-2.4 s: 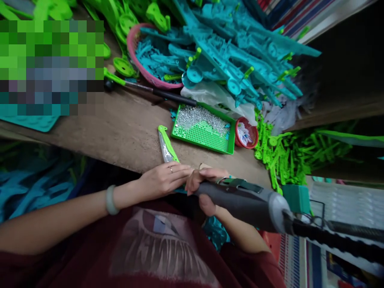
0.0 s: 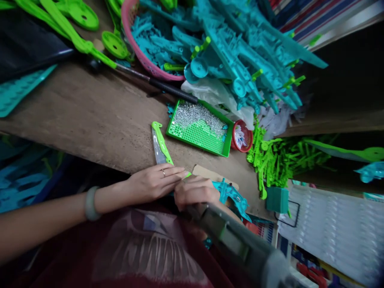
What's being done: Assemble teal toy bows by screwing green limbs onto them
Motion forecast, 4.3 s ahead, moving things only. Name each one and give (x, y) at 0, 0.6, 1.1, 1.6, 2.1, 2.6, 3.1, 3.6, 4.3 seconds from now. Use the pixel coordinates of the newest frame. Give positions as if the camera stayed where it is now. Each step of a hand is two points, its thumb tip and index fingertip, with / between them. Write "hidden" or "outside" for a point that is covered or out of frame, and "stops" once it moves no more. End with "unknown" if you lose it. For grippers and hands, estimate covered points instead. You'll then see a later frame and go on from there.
gray electric screwdriver: hidden (333, 202) (332, 153) stops
teal toy bow body: (224, 190) (202, 189) (194, 214) (187, 178) (191, 175) stops
green limb with clear blade: (163, 149) (145, 141) (154, 146) (128, 127) (129, 123) stops
green limb half with round hub: hidden hidden hidden hidden hidden hidden hidden (273, 149) (251, 206)
left hand: (175, 185)/(187, 181) (200, 198)/(209, 184) (187, 212)/(211, 217) (186, 187)/(194, 177) (247, 203)/(280, 213) (276, 222)/(269, 217) (285, 213)/(279, 210) (282, 159)/(277, 149) (241, 217)/(245, 208)
right hand: (188, 230)/(182, 207) (273, 184)/(283, 179) (229, 230)/(226, 215) (314, 256)/(315, 253) (338, 236)/(309, 196) (283, 223)/(284, 218) (280, 207)/(280, 203) (287, 211)/(278, 202) (264, 214)/(251, 209)

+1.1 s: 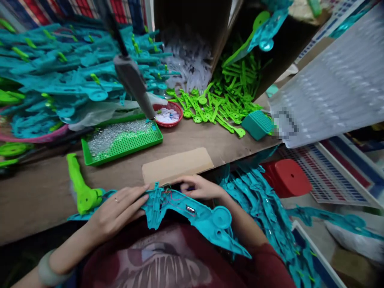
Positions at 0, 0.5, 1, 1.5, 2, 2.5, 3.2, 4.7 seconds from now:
teal toy bow body: (156, 204) (147, 181) (148, 176) stops
green limb with clear blade: (79, 184) (57, 188) (55, 185) stops
green limb half with round hub: hidden hidden hidden hidden hidden (196, 100) (166, 161) (135, 210)
left hand: (141, 208)/(150, 196) (136, 190)/(141, 177) (154, 163)/(166, 149) (196, 155)/(197, 155) (223, 138)/(227, 138) (208, 100)/(202, 97) (159, 177)/(175, 166) (152, 204)/(150, 204)
right hand: (184, 192)/(177, 183) (241, 151)/(239, 148) (214, 124)/(175, 118) (199, 150)/(194, 147) (220, 137)/(217, 134) (225, 134)/(220, 134) (177, 159)/(171, 163) (151, 194)/(143, 193)

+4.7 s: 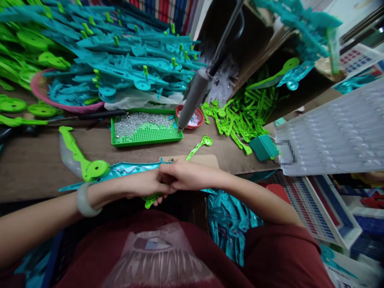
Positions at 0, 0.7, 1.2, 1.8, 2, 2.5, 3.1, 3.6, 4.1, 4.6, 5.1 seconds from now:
green limb half with round hub: (157, 197) (167, 197) (166, 163) (176, 167) (178, 164) (179, 166) (181, 165) (184, 163) (185, 164) (183, 165) (183, 168)
left hand: (174, 195)/(169, 194) (183, 190)/(172, 202) (170, 167)/(170, 170) (174, 173)/(171, 181) (178, 174)/(173, 185) (179, 175)/(176, 186) (182, 173)/(179, 179) (182, 169)/(180, 175) (184, 167)/(182, 177) (184, 171)/(185, 178) (182, 172)/(184, 179)
right hand: (172, 185)/(166, 183) (173, 178)/(173, 180) (187, 174)/(185, 179) (181, 177)/(175, 164) (181, 173)/(173, 169) (191, 158)/(188, 160) (190, 159)/(188, 158) (188, 160)/(186, 160) (192, 164)/(188, 162) (191, 165)/(187, 163) (189, 169)/(183, 166)

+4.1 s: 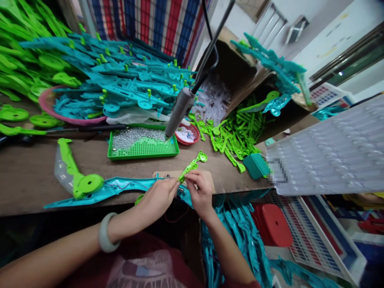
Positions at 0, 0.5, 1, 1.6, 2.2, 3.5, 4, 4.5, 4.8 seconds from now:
teal toy bow body: (155, 182) (155, 182) (155, 182) (155, 182) (155, 182) (155, 182) (143, 179) (148, 175) (146, 175)
green limb half with round hub: (179, 180) (178, 181) (177, 184) (180, 180) (180, 182) (228, 160) (202, 168) (197, 154) (201, 175)
left hand: (179, 183)/(177, 193) (178, 187)/(179, 195) (177, 188)/(178, 196) (178, 187)/(182, 190) (176, 189)/(179, 191) (212, 178)/(204, 154) (179, 180)/(174, 181) (185, 183)/(185, 183) (179, 189)/(180, 188)
right hand: (187, 181)/(183, 178) (186, 181)/(182, 180) (183, 185)/(178, 182) (187, 182)/(184, 178) (186, 183)/(183, 181) (248, 169)/(251, 161) (212, 166)/(214, 168) (208, 151)/(211, 151) (208, 163)/(211, 163)

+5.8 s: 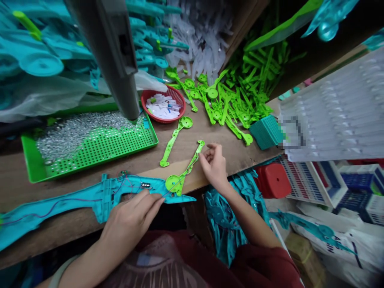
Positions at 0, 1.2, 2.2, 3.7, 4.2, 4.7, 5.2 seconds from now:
clear plastic blade: hidden hidden hidden hidden (225, 128) (239, 161) (194, 171)
left hand: (161, 201)/(161, 201) (163, 200)/(160, 205) (156, 187)/(151, 193) (151, 205)/(163, 197) (151, 203)/(164, 194) (155, 200)/(159, 197) (152, 201)/(160, 197)
right hand: (198, 155)/(202, 151) (183, 179)/(181, 181) (182, 177)/(179, 181) (202, 62)/(200, 67) (228, 114)/(225, 105) (229, 161)/(223, 159) (194, 166)/(194, 167)

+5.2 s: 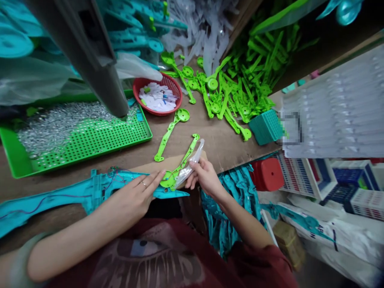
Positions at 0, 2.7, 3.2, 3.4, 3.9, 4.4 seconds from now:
green limb cover with disc: hidden (241, 88) (241, 87) (246, 84) (220, 140) (216, 144)
right hand: (189, 162)/(190, 162) (234, 93)/(236, 95) (241, 87)/(245, 85) (247, 81)/(247, 84) (219, 145)/(223, 136) (215, 147)/(214, 139)

